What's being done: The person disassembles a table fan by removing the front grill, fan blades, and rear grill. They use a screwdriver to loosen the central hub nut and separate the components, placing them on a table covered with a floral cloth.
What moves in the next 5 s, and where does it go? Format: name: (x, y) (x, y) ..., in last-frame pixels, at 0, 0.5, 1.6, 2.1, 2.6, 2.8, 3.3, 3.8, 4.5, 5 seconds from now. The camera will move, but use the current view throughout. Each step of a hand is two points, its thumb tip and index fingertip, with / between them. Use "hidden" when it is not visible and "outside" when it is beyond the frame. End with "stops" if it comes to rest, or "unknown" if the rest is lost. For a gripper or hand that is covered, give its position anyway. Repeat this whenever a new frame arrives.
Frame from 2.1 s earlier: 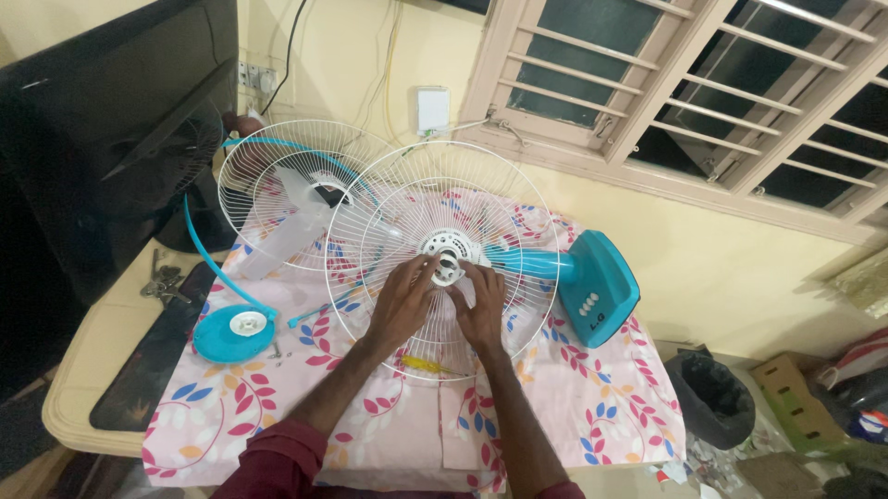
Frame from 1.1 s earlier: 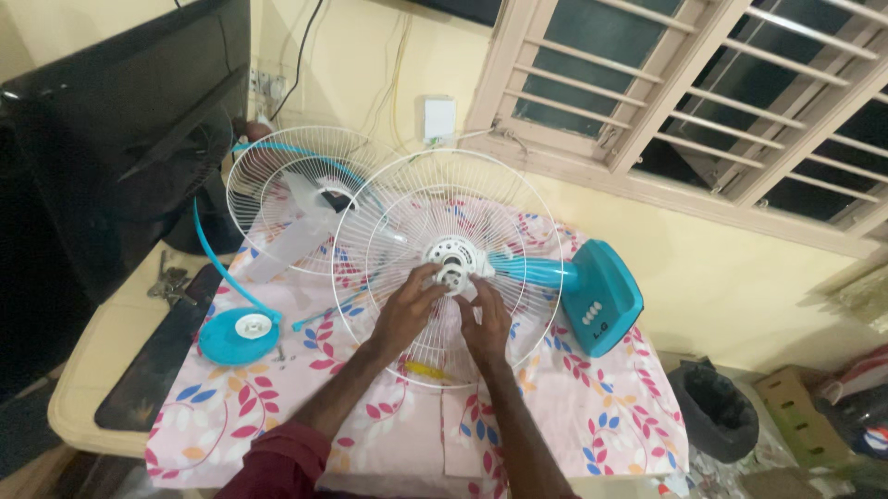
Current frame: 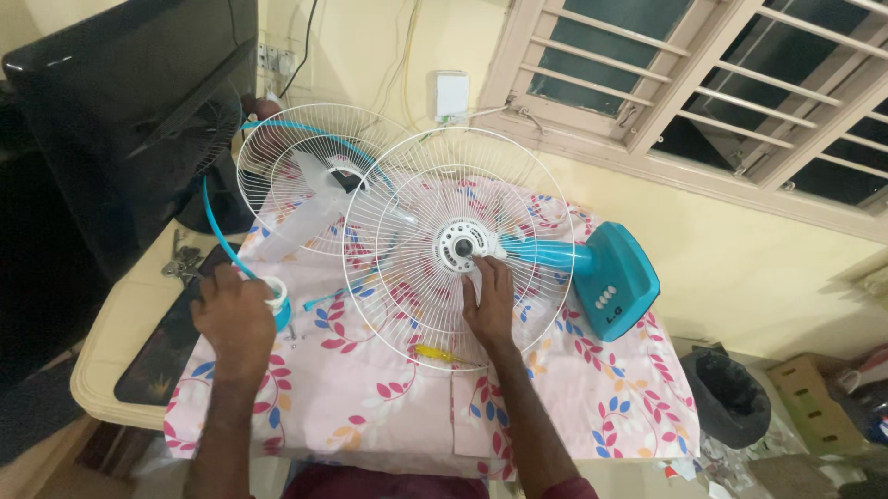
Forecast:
white wire rear fan grill: (459, 247) (459, 247) (461, 246) (457, 269) (453, 265) (450, 267) (458, 252) (369, 164) (342, 167) (344, 170)
left hand: (261, 294)/(267, 292) (257, 302)/(264, 301) (449, 287)/(449, 251) (361, 265)/(340, 257) (346, 256)/(346, 254) (343, 260)/(344, 259) (338, 241)/(341, 237) (283, 225)/(278, 219) (314, 205)/(285, 209) (324, 212)/(280, 209)
right hand: (465, 278)/(476, 256) (466, 278)/(474, 259) (464, 275)/(476, 246) (510, 300)/(529, 280) (522, 300)/(534, 281) (527, 308)/(547, 288) (539, 304)/(581, 285) (501, 322)/(504, 307) (486, 333)/(486, 321) (486, 334)/(487, 322)

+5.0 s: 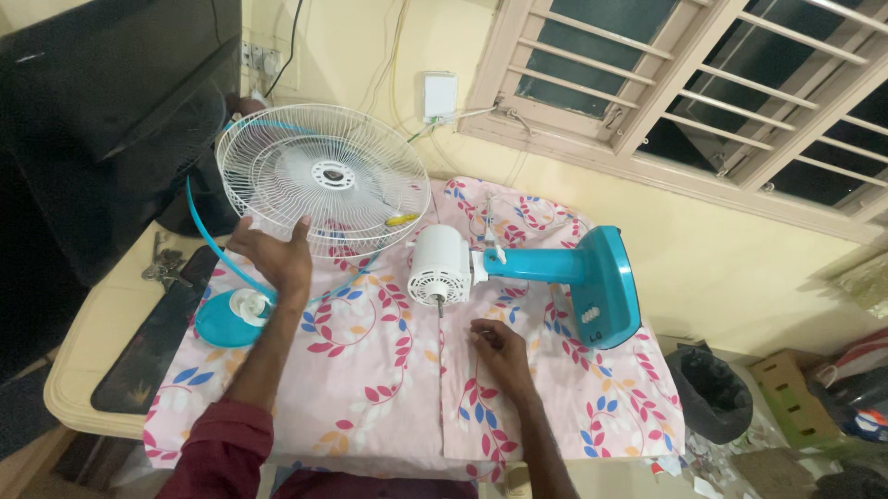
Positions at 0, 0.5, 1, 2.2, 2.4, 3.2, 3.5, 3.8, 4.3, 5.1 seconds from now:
yellow-handled screwdriver: (404, 219) (406, 222) (408, 214) (484, 320) (501, 314) (478, 310) (483, 311) (496, 307) (500, 306) (488, 314)
left hand: (307, 220)/(263, 217) (388, 223)/(395, 217) (392, 207)/(396, 207) (425, 319)/(418, 302) (415, 304)/(405, 273) (420, 305)/(391, 268) (393, 275)/(404, 272) (408, 275)/(425, 273) (447, 316)/(392, 260) (442, 290)/(408, 240)
right hand: (474, 339)/(474, 327) (464, 344)/(465, 331) (463, 339)/(465, 330) (493, 304)/(483, 306) (500, 297)/(497, 295) (482, 280)/(474, 280) (480, 273)/(474, 272) (490, 269)/(486, 265) (492, 268)/(492, 266) (486, 312)/(473, 311)

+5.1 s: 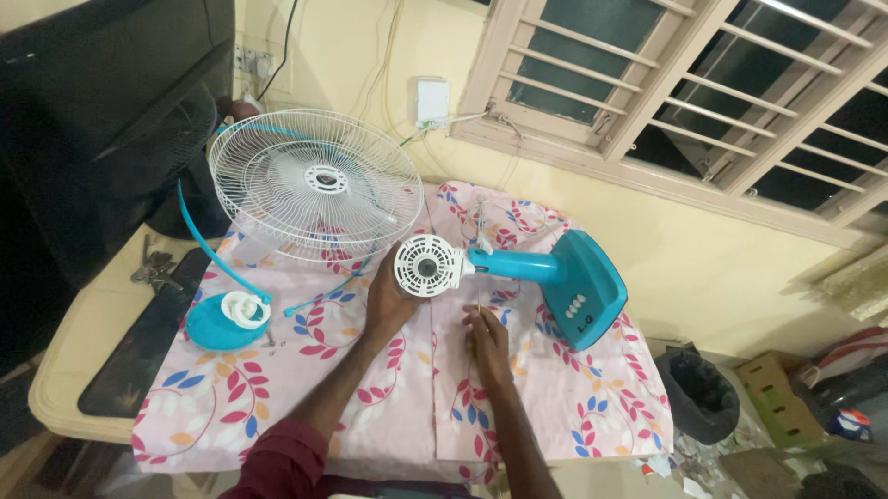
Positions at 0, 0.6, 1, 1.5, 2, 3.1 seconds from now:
yellow-handled screwdriver: (480, 313) (478, 324) (476, 330) (473, 330) (471, 329) (479, 334)
right hand: (478, 311)/(465, 310) (471, 321)/(475, 305) stops

